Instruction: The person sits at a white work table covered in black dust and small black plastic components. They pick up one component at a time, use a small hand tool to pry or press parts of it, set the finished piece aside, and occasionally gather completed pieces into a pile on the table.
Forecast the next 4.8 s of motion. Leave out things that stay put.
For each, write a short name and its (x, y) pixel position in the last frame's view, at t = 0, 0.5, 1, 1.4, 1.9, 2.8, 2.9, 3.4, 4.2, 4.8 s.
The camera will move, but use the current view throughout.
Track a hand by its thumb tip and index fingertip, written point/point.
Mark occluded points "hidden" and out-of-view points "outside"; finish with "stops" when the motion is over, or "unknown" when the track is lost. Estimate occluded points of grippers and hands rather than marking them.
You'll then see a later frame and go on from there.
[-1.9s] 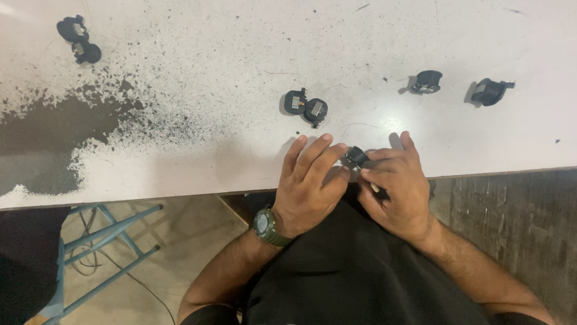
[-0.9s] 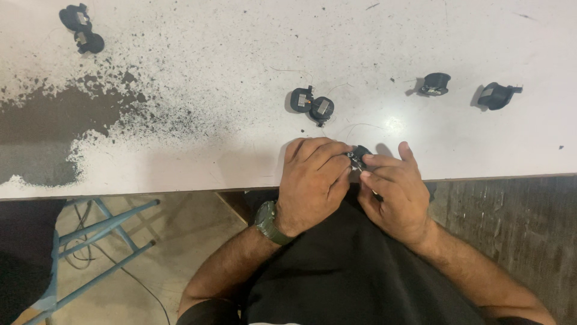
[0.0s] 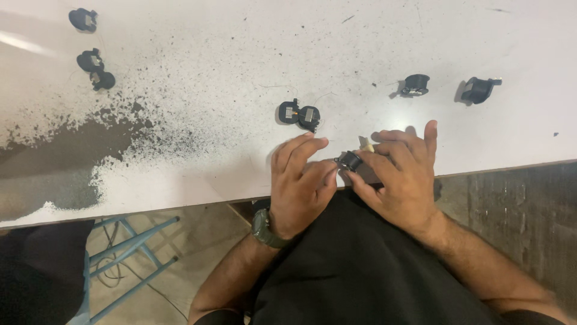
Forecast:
small blade with taped handle: (365, 144) (364, 146) (372, 189) (369, 186) (436, 137) (362, 141) (361, 143) (365, 146) (368, 187) (365, 188)
small black coil: (350, 161) (349, 165) (355, 166) (356, 165) (434, 95) stops
small black coil: (309, 116) (309, 116) (309, 116) (309, 116) (310, 115) (341, 163) (341, 163) (347, 162) stops
small black coil: (288, 112) (288, 112) (288, 112) (288, 112) (287, 107) (330, 129) stops
left hand: (333, 171)/(332, 167) (334, 167)/(330, 163) (344, 177)/(336, 175) (345, 178)/(338, 175) (319, 142)/(305, 108) (343, 183)/(330, 153) (354, 179)/(332, 153) (328, 179)/(322, 180) (340, 176)/(336, 174) (337, 174)/(335, 168)
right hand: (353, 175)/(361, 156) (354, 177)/(359, 157) (365, 186)/(372, 181) (365, 186)/(368, 182) (429, 141)/(442, 135) (348, 175)/(355, 155) (351, 176)/(355, 156) (346, 174)/(362, 158) (359, 183)/(361, 176) (356, 183)/(358, 178)

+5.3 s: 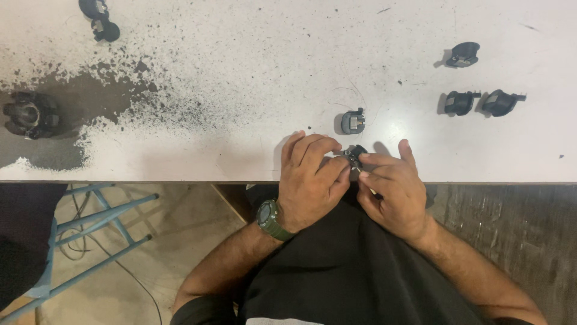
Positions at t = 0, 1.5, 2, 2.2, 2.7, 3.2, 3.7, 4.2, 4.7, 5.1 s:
small blade with taped handle: (364, 175) (372, 145) (374, 146) (380, 145) (371, 184) (419, 144) (371, 134) (388, 150) (377, 123) (372, 145)
small black coil: (356, 155) (355, 158) (355, 161) (355, 160) (362, 165) (437, 110) stops
small black coil: (352, 122) (352, 122) (352, 122) (352, 122) (352, 122) (353, 122) (358, 150) (354, 148) (356, 148) (358, 160)
left hand: (345, 170)/(344, 163) (333, 168)/(335, 161) (336, 162)/(335, 156) (338, 164)/(333, 163) (348, 176)/(343, 172) (360, 138)/(348, 104) (353, 166)/(343, 132) (345, 167)/(342, 161) stops
right hand: (363, 177)/(366, 178) (356, 172)/(365, 155) (358, 175)/(365, 156) (362, 177)/(371, 159) (366, 184)/(371, 182) (413, 159)/(409, 150) (353, 165)/(363, 139) (370, 171)/(377, 157) (368, 169)/(368, 135) (356, 175)/(365, 153)

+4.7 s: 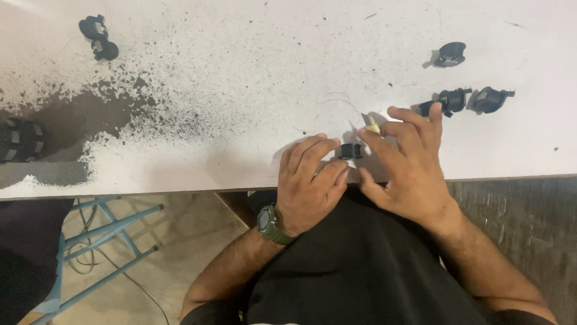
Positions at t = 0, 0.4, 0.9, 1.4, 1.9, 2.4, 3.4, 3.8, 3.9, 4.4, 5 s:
small blade with taped handle: (371, 125) (367, 147) (373, 152) (368, 189) (369, 190) (369, 191) (366, 191) (367, 191) (367, 192) (365, 191) (360, 189)
small black coil: (350, 151) (353, 162) stops
left hand: (345, 171)/(343, 163) (344, 171)/(343, 164) (345, 176)/(345, 170) (342, 180)/(339, 175) (347, 183)/(347, 177) (343, 177)/(340, 171) (340, 175)/(338, 171) (346, 182)/(344, 175) (347, 179)/(345, 171) (348, 178)/(346, 179) (342, 176)/(341, 174)
right hand: (364, 170)/(362, 138) (353, 177)/(361, 155) (355, 178)/(370, 161) (365, 188)/(370, 184) (361, 185)/(367, 183) (360, 186)/(365, 185) (360, 186)/(364, 187) (359, 187)/(365, 186) (358, 187)/(364, 186) (356, 188)/(361, 187) (358, 191)/(363, 192)

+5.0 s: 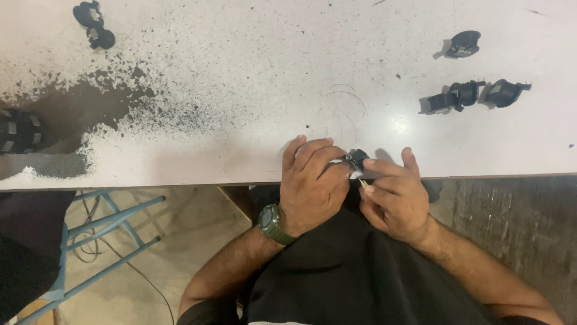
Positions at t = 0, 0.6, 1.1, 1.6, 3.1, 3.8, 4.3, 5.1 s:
small blade with taped handle: (364, 184) (365, 175) (389, 138) (371, 142) (374, 177) (331, 189) (299, 198) (423, 117)
small black coil: (357, 160) (359, 159) (358, 157) (355, 159) (370, 161) (444, 55) hidden hidden
small black coil: (87, 14) (87, 14) (87, 14) (87, 14) (87, 14) (87, 14) (87, 14) outside
left hand: (345, 171)/(345, 169) (346, 174)/(349, 168) (344, 163)/(343, 146) (340, 172)/(340, 167) (356, 172)/(353, 167) (291, 156)/(288, 150) (243, 127)/(241, 121) (242, 16)/outside
right hand: (362, 186)/(368, 188) (366, 179)/(368, 182) (368, 174)/(376, 151) (356, 173)/(363, 151) (375, 182)/(379, 182) (434, 78)/(447, 68) (311, 200)/(304, 186) (416, 119)/(420, 120)

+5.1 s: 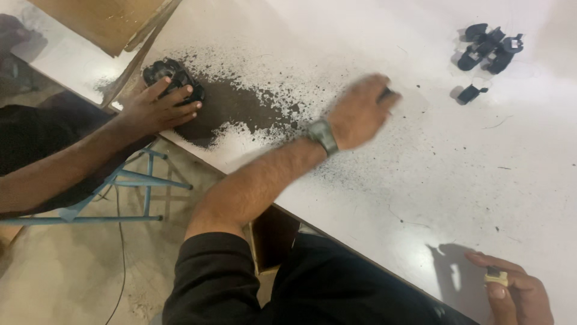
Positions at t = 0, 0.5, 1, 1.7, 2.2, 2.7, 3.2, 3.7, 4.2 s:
small blade with taped handle: (496, 276) (484, 264) (475, 267) (473, 270) (480, 289) (451, 288) stops
small black coil: (385, 94) (453, 144) (475, 113) (475, 113) (475, 113) (475, 113) hidden hidden hidden
round black stator: (168, 79) (168, 79) (285, 104) (372, 181) (409, 248) (410, 256) (413, 259) stops
round black stator: (186, 95) (186, 95) (304, 119) (342, 153) (374, 181) stops
round black stator: (195, 99) (195, 99) (310, 126) hidden hidden hidden hidden hidden hidden
left hand: (384, 117)/(395, 95) (453, 167)/(471, 143) (316, 89)/(280, 55) (381, 217)/(403, 152) (436, 293)/(438, 226) (431, 270)/(435, 255) stops
right hand: (489, 274)/(491, 277) (486, 274)/(479, 265) (476, 274)/(470, 270) (477, 279)/(469, 273) (475, 299)/(494, 301) (442, 285)/(461, 284) (439, 284)/(454, 282) (441, 283)/(456, 280) (442, 283)/(460, 282)

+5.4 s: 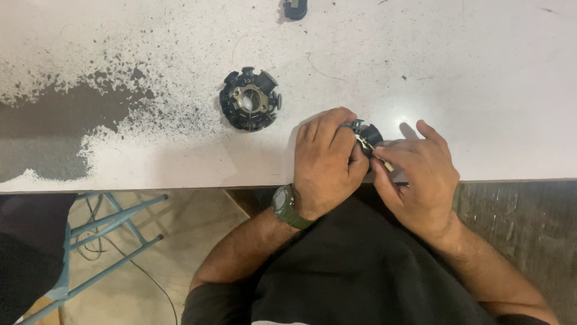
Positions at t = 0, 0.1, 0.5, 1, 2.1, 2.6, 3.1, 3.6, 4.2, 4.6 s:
small blade with taped handle: (382, 161) (383, 159) (386, 159) (383, 149) (373, 164) (392, 152) (413, 138) (384, 153) (377, 162) (374, 165)
round black stator: (359, 144) (360, 144) (357, 145) (353, 147) (360, 155) (364, 149) (539, 27) stops
round black stator: (250, 99) (250, 99) (250, 99) (250, 99) (250, 99) (250, 99) (327, 133) (348, 145) (351, 147) (345, 152)
left hand: (356, 146)/(351, 141) (356, 145)/(351, 141) (343, 137)/(338, 134) (347, 137)/(349, 126) (340, 151)/(339, 143) (340, 150)/(337, 138) (347, 156)/(322, 86) (344, 145)/(336, 141) (350, 154)/(345, 142) (344, 153)/(343, 143)
right hand: (376, 159)/(383, 149) (376, 156)/(380, 148) (383, 154)/(386, 146) (373, 146)/(382, 137) (365, 159)/(373, 154) (375, 144)/(380, 138) (414, 141)/(426, 135) (371, 149)/(376, 140) (370, 161)/(378, 152) (364, 160)/(370, 151)

